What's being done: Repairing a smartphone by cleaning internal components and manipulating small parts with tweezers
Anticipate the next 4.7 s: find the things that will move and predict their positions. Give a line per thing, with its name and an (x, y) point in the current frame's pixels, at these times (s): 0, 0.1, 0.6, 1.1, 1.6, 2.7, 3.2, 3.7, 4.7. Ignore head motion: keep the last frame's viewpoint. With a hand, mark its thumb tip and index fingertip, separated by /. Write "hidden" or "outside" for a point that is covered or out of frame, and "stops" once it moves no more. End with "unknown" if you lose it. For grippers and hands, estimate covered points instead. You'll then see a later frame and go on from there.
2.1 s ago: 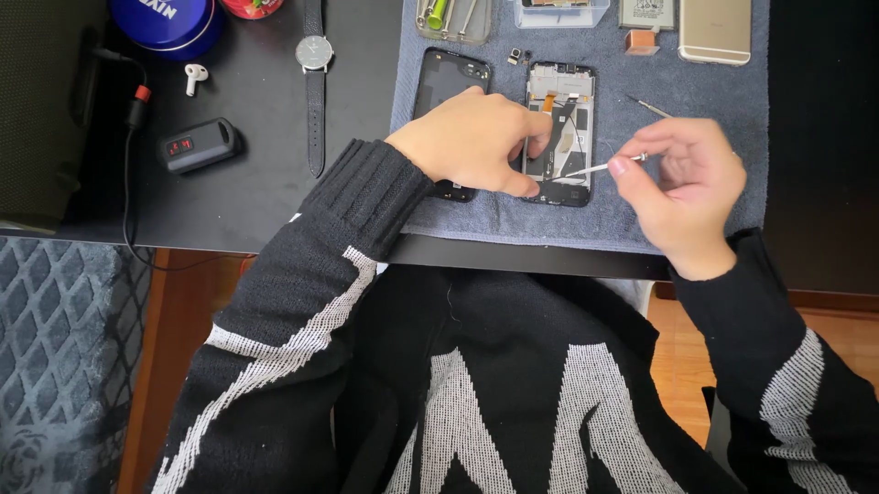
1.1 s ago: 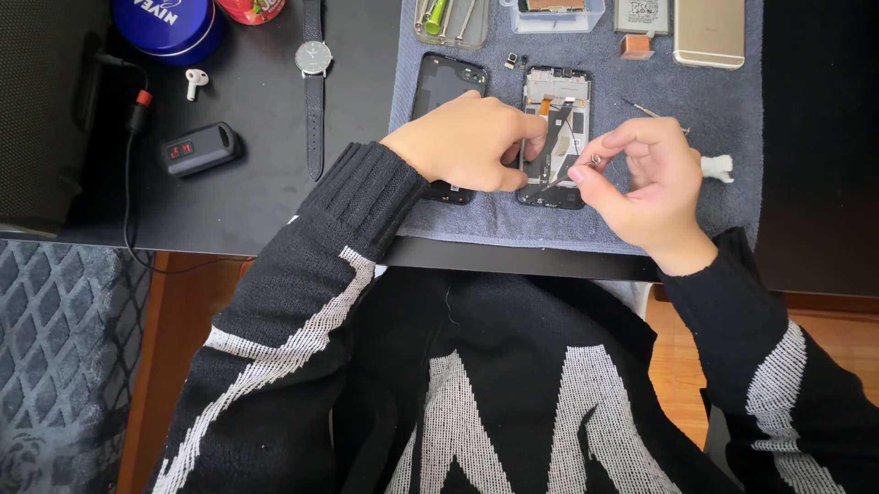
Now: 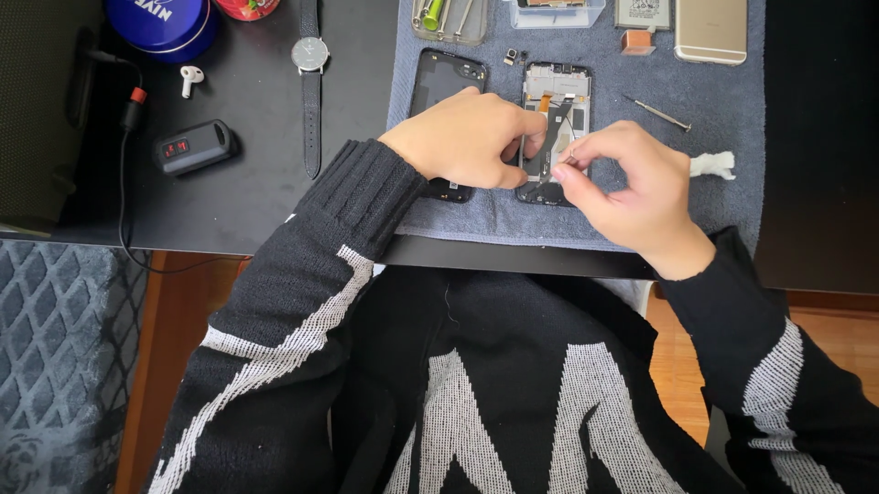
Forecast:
right hand: (559, 160)/(576, 160) (554, 158)/(570, 157) (548, 166)/(560, 160) (543, 169)/(562, 159) (550, 172)/(560, 155) (547, 173)/(560, 153) (543, 174)/(563, 155) stops

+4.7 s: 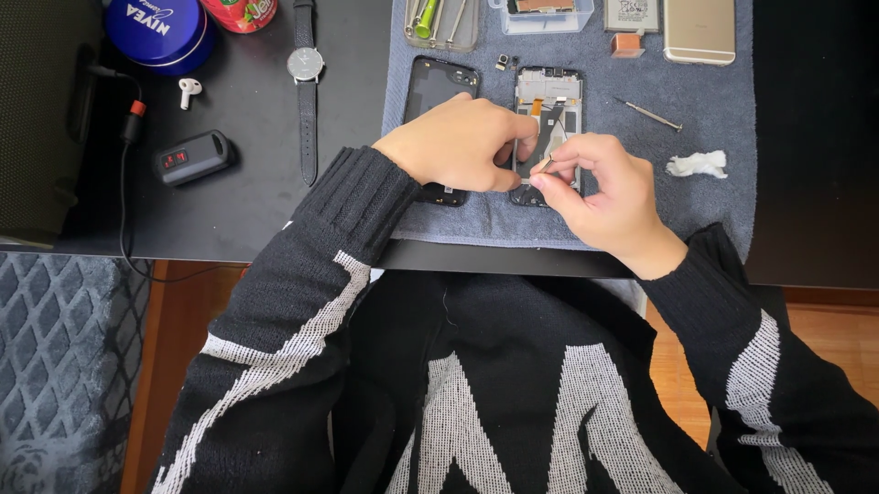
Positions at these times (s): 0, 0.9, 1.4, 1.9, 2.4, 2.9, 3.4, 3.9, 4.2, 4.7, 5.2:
thin silver precision screwdriver: (536, 172) outside outside outside outside outside (625, 170) (621, 176) stops
right hand: (536, 176)/(559, 157) outside outside outside outside outside (630, 168)/(670, 143) (625, 173)/(657, 148) stops

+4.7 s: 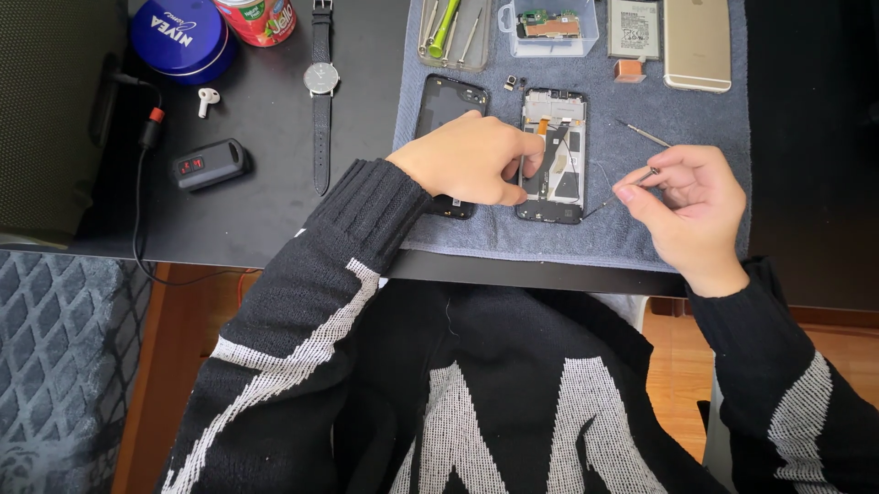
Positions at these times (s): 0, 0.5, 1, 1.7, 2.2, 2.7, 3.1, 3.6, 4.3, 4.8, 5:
right hand: (622, 188)/(656, 167) (620, 188)/(652, 166) (611, 195)/(642, 177) (609, 195)/(632, 176) (602, 196)/(630, 178) (605, 196)/(630, 178) (608, 195)/(631, 178) (603, 196)/(630, 180) stops

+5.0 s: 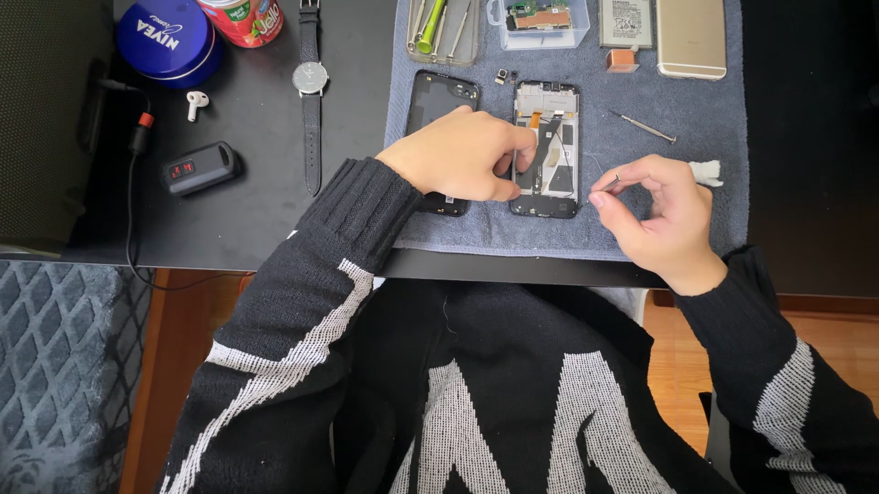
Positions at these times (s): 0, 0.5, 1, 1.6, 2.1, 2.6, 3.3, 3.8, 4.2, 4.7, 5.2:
thin silver precision screwdriver: (599, 193) (598, 194) (596, 194) (596, 194) (602, 191) (652, 108) outside outside (529, 2) outside (620, 108)
left hand: (514, 194)/(520, 174) (513, 194)/(519, 174) (514, 195)/(520, 173) (514, 194)/(521, 173) (513, 193)/(519, 173) (510, 194)/(514, 177) (496, 195)/(512, 176) stops
right hand: (594, 191)/(620, 177) (597, 190)/(618, 177) (596, 189)/(620, 176) (597, 188)/(619, 174) (604, 185)/(631, 165) (650, 100)/(695, 82) outside outside (531, 3)/outside outside (619, 105)/(637, 73)

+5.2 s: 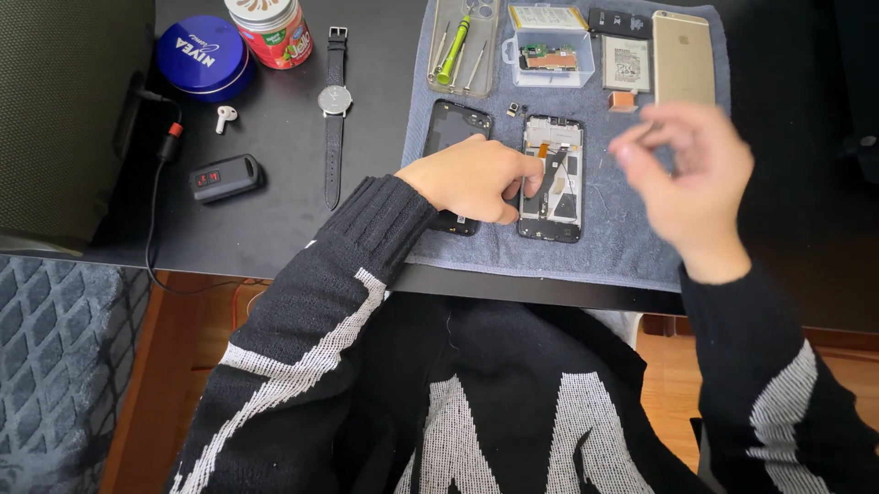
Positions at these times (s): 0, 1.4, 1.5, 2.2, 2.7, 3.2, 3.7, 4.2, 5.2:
thin silver precision screwdriver: (625, 143) (579, 207) (576, 208) (570, 209) (568, 210) (563, 211) stops
right hand: (624, 140)/(641, 113) (581, 203)/(589, 179) (578, 203)/(586, 179) (574, 205)/(582, 181) (572, 206)/(578, 184) (569, 209)/(576, 192) (564, 211)/(574, 198) stops

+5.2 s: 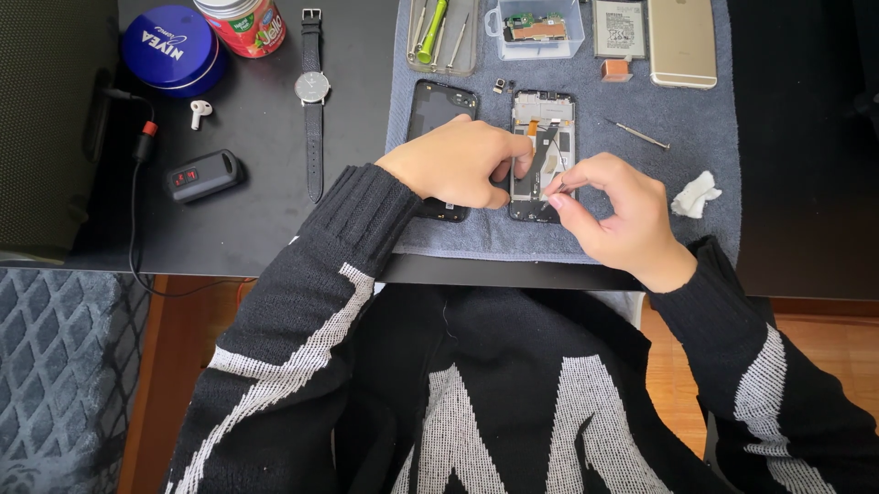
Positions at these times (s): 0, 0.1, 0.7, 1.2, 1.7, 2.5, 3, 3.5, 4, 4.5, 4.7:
thin silver precision screwdriver: (552, 199) (552, 198) (553, 198) (554, 197) (554, 198) (555, 196) (557, 194) (615, 174) (609, 194) stops
left hand: (501, 201)/(519, 179) (500, 202)/(518, 179) (501, 202)/(520, 179) (501, 201)/(519, 179) (501, 202)/(520, 179) (501, 199)/(519, 178) (500, 198)/(519, 180) (505, 185)/(509, 180) (511, 196)/(499, 188) (476, 47)/(486, 57) (494, 12)/(508, 20)
right hand: (557, 191)/(567, 183) (555, 191)/(568, 181) (553, 191)/(567, 185) (555, 192)/(565, 185) (555, 191)/(565, 184) (557, 188)/(572, 178) (559, 187)/(574, 172) (604, 173)/(609, 147) (606, 168)/(607, 157) (671, 227)/(670, 208) (676, 221)/(670, 205)

